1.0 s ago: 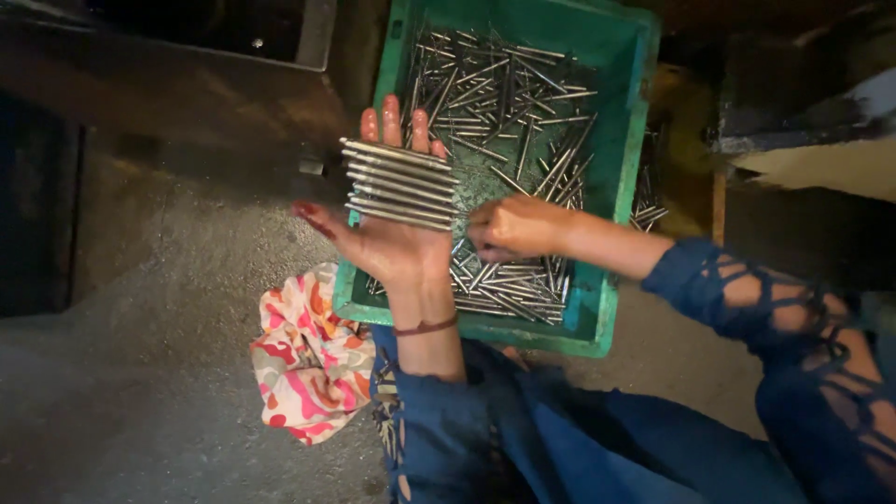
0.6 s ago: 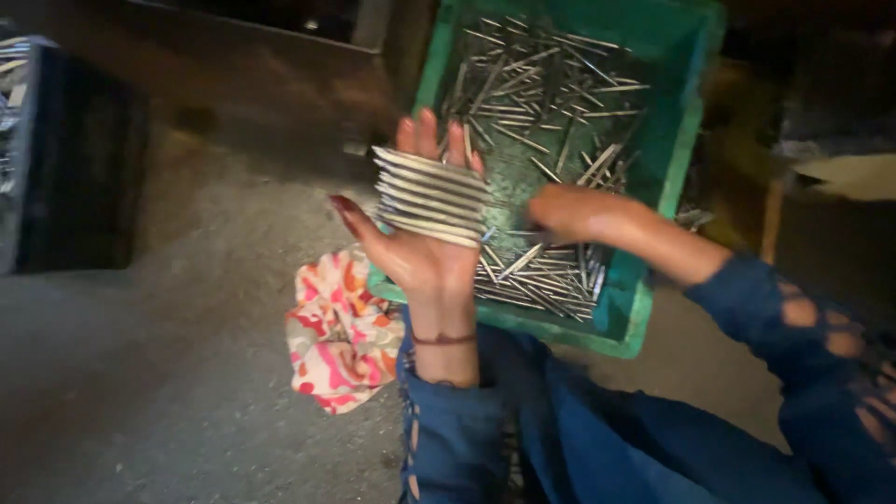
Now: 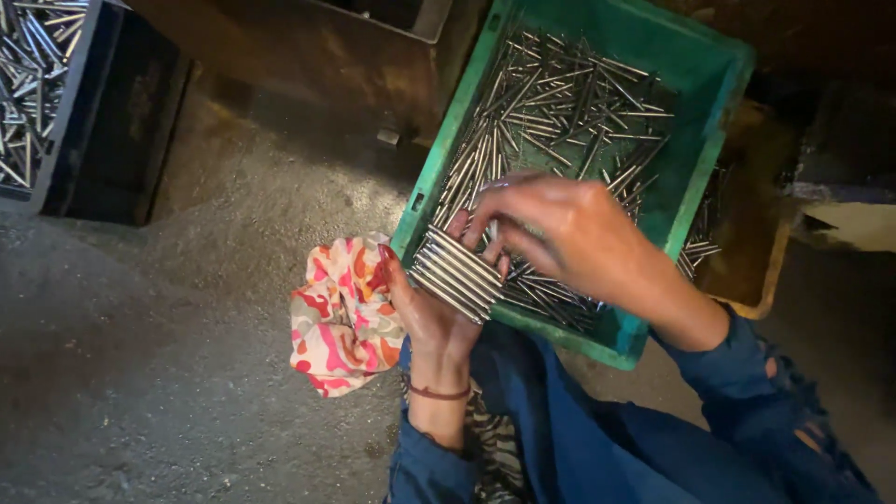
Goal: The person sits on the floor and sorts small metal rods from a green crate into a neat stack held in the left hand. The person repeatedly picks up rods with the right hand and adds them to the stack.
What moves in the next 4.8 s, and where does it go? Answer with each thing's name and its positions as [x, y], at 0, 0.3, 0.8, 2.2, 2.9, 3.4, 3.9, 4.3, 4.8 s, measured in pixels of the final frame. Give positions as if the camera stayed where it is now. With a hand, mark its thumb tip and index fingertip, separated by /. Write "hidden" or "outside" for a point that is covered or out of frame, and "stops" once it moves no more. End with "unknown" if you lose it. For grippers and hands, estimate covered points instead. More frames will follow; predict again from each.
bundle of metal rods: [456, 274] [438, 281] [441, 284] [418, 280] [416, 287] [404, 286] stops
left hand: [381, 252]/[454, 214] [381, 259]/[433, 225] [383, 260]/[440, 226] [354, 267]/[409, 244] [380, 256]/[396, 254] [384, 254]/[397, 254] [375, 257]/[386, 257] [373, 259]/[398, 247] [384, 258]/[391, 263]
right hand: [505, 239]/[494, 219] [523, 236]/[501, 230] [504, 253]/[500, 243] [477, 248]/[445, 246] [502, 240]/[509, 229] [459, 251]/[464, 243] [474, 247]/[482, 235] [437, 221]/[411, 206] [464, 242]/[471, 241]

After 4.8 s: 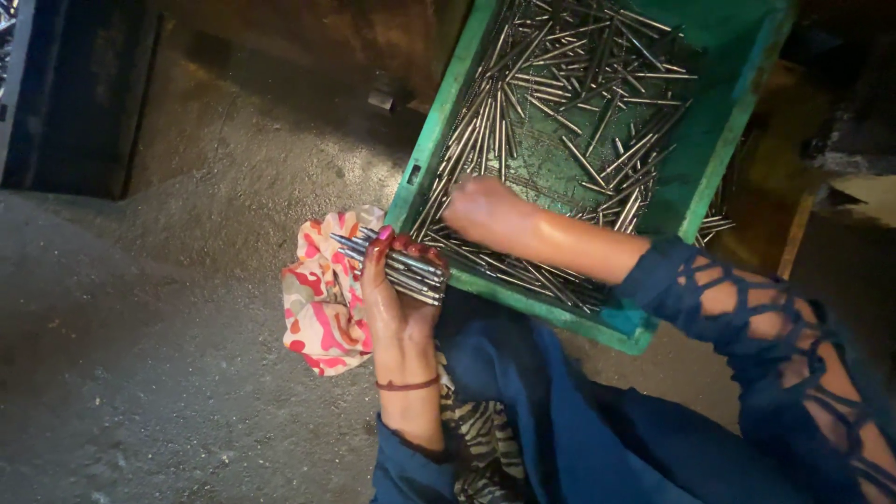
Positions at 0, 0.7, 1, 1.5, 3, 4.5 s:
bundle of metal rods: [396, 263] [390, 259] [384, 259] [389, 257] [386, 252] [379, 256]
left hand: [379, 235]/[387, 241] [379, 237]/[383, 229] [379, 236]/[381, 222] [393, 231]/[400, 224] [385, 235]/[384, 215] [391, 243]/[372, 217]
right hand: [464, 219]/[472, 218] [473, 213]/[473, 210] [478, 235]/[477, 225] [476, 222]/[476, 211] [487, 238]/[490, 229] [458, 194]/[464, 192]

